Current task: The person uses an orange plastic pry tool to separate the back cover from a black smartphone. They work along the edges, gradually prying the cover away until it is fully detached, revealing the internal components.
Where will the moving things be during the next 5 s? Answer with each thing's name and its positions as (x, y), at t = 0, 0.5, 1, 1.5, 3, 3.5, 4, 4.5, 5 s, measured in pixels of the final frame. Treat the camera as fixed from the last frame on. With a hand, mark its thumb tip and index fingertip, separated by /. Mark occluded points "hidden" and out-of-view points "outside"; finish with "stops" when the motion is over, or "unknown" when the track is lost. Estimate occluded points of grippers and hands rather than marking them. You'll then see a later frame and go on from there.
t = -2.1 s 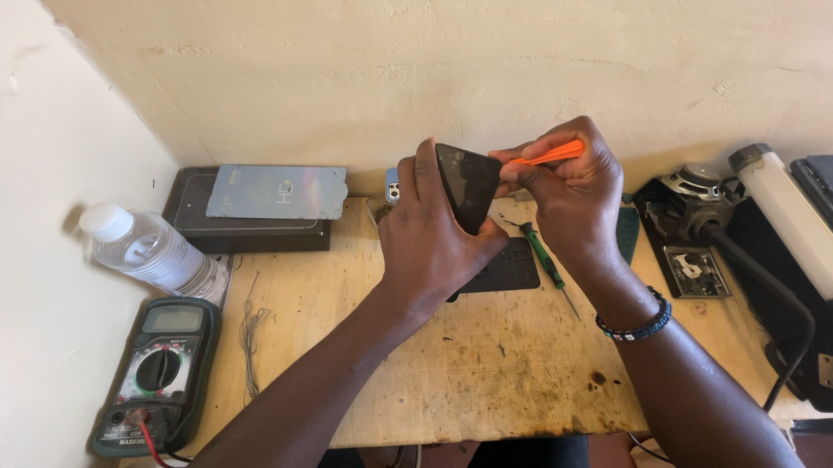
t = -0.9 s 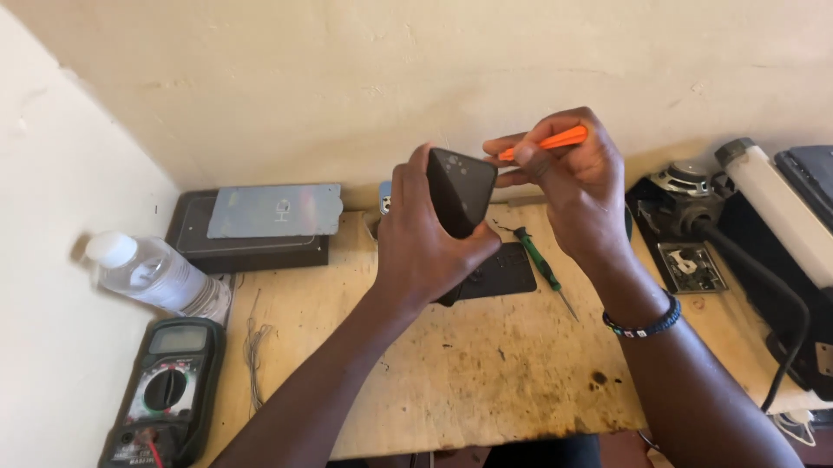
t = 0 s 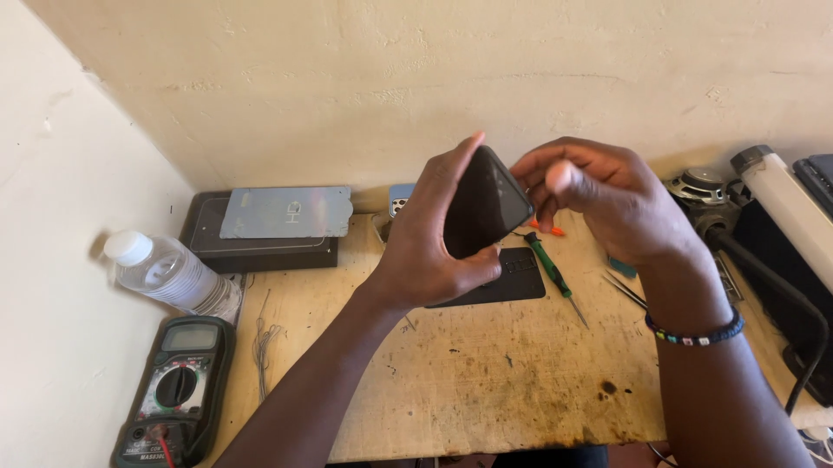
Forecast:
black smartphone: (482, 208) (489, 183) (447, 168) (427, 175) (425, 166) (421, 167) (419, 171) (418, 173) (409, 167)
left hand: (495, 252)/(481, 135) (506, 226)/(426, 107) (395, 138)/(411, 151) (421, 148)/(370, 140) (464, 186)/(384, 140) (458, 187)/(383, 146) (442, 180)/(376, 149) (441, 177)/(375, 147) (409, 162)/(375, 147)
right hand: (554, 180)/(514, 179) (536, 181)/(528, 165) (504, 197)/(502, 173) (504, 213)/(478, 201) (499, 201)/(476, 193) (493, 201)/(478, 194) (492, 214)/(469, 200) (492, 225)/(464, 204) (492, 218)/(457, 193)

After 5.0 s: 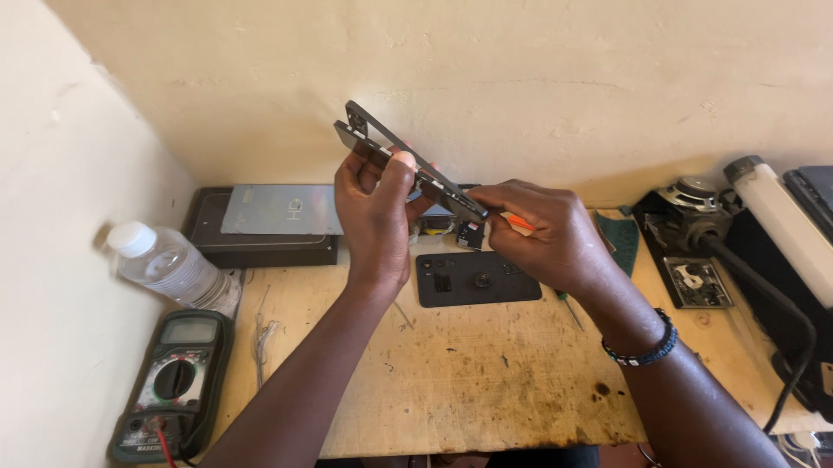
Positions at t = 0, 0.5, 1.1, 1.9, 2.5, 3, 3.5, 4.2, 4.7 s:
black smartphone: (411, 165) (412, 165) (414, 166) (416, 169) (416, 167) (432, 170) (448, 172) (456, 252) (477, 233)
left hand: (412, 160)/(378, 145) (422, 161)/(377, 143) (424, 165)/(378, 143) (426, 168)/(387, 148) (429, 189)/(372, 127) (433, 196)/(408, 115) (426, 225)/(437, 115) (456, 195)/(506, 239) (494, 220)/(474, 141)
right hand: (492, 218)/(458, 192) (498, 215)/(469, 192) (498, 214)/(471, 187) (500, 216)/(479, 195) (493, 217)/(460, 184) (473, 255)/(476, 164) (494, 230)/(496, 144) (515, 239)/(470, 172) (511, 190)/(500, 152)

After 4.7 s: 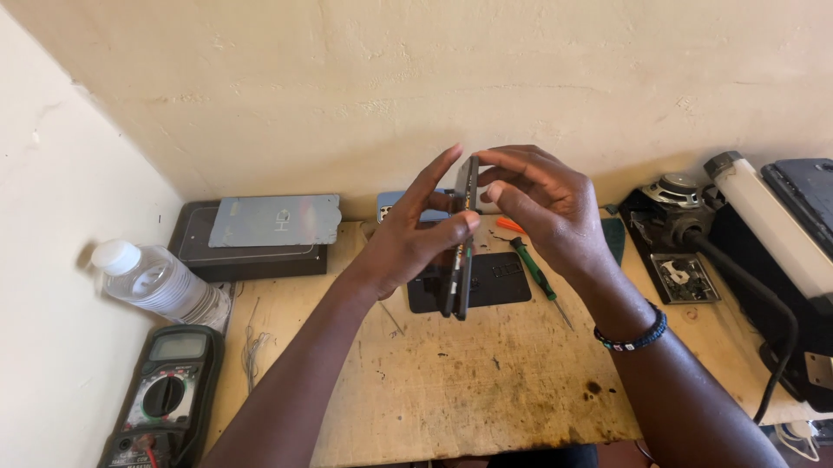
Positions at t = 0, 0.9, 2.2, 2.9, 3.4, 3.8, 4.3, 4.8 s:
black smartphone: (461, 238) (461, 197) (465, 200) (467, 200) (467, 201) (465, 201) (458, 211) (467, 218)
left hand: (476, 224)/(455, 147) (481, 228)/(435, 139) (459, 228)/(456, 149) (462, 229)/(458, 151) (458, 229)/(458, 152) (455, 231)/(451, 150) (494, 232)/(433, 163) (501, 244)/(441, 171)
right hand: (491, 194)/(480, 157) (500, 192)/(479, 172) (504, 216)/(486, 206) (507, 210)/(491, 203) (507, 210)/(494, 205) (505, 205)/(492, 200) (500, 175)/(484, 161) (517, 204)/(479, 168)

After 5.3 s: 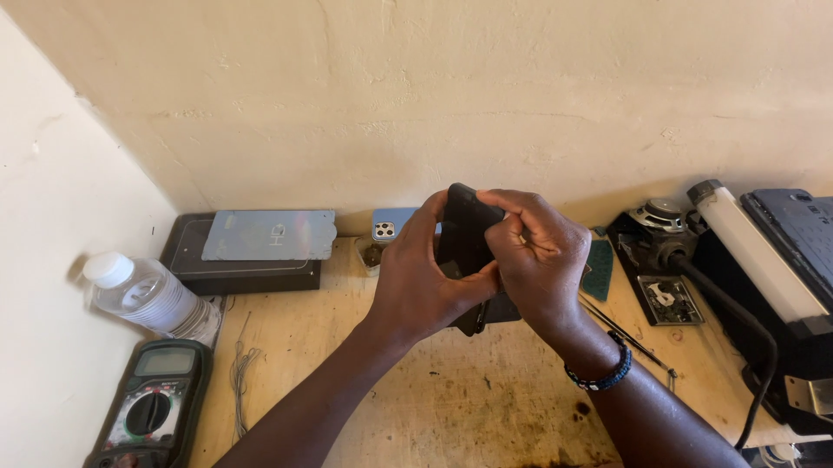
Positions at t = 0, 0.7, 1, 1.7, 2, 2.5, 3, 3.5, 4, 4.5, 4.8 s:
black smartphone: (466, 244) (462, 244) (459, 244) (466, 246) (464, 246) (463, 246) (469, 248) (468, 244) (462, 247) (456, 238) (447, 246)
left hand: (508, 269)/(456, 188) (485, 250)/(437, 181) (490, 253)/(442, 189) (503, 263)/(455, 192) (494, 253)/(452, 188) (493, 252)/(454, 186) (501, 259)/(462, 187) (506, 258)/(461, 184) (490, 251)/(455, 181) (477, 250)/(443, 177) (442, 238)/(459, 187)
right hand: (513, 219)/(483, 193) (488, 217)/(474, 183) (487, 222)/(472, 180) (499, 234)/(479, 184) (493, 226)/(473, 180) (492, 227)/(471, 177) (499, 238)/(483, 185) (501, 239)/(486, 186) (493, 236)/(472, 183) (482, 221)/(463, 181) (485, 208)/(473, 181)

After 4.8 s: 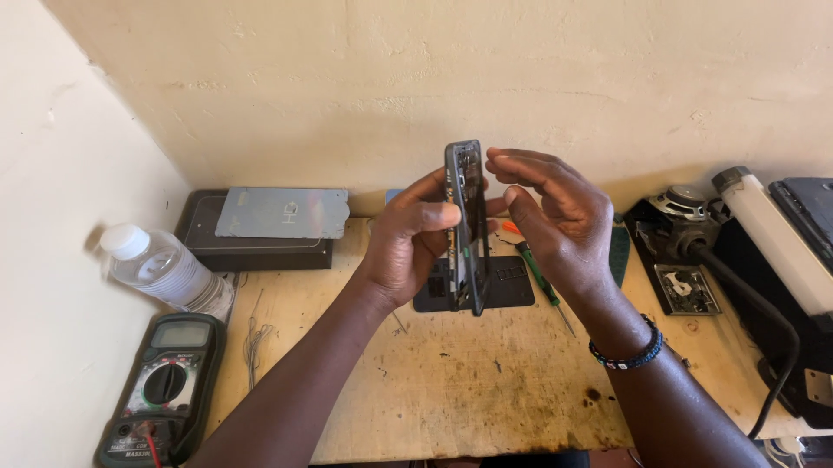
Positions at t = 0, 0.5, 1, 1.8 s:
black smartphone: (465, 226) (467, 234) (463, 235) (412, 205)
left hand: (460, 217)/(478, 166) (442, 193)/(472, 168) (439, 183)/(483, 157) (373, 168)/(415, 116)
right hand: (506, 188)/(495, 159) (493, 197)/(488, 161) (500, 194)/(484, 177) (477, 257)/(479, 267)

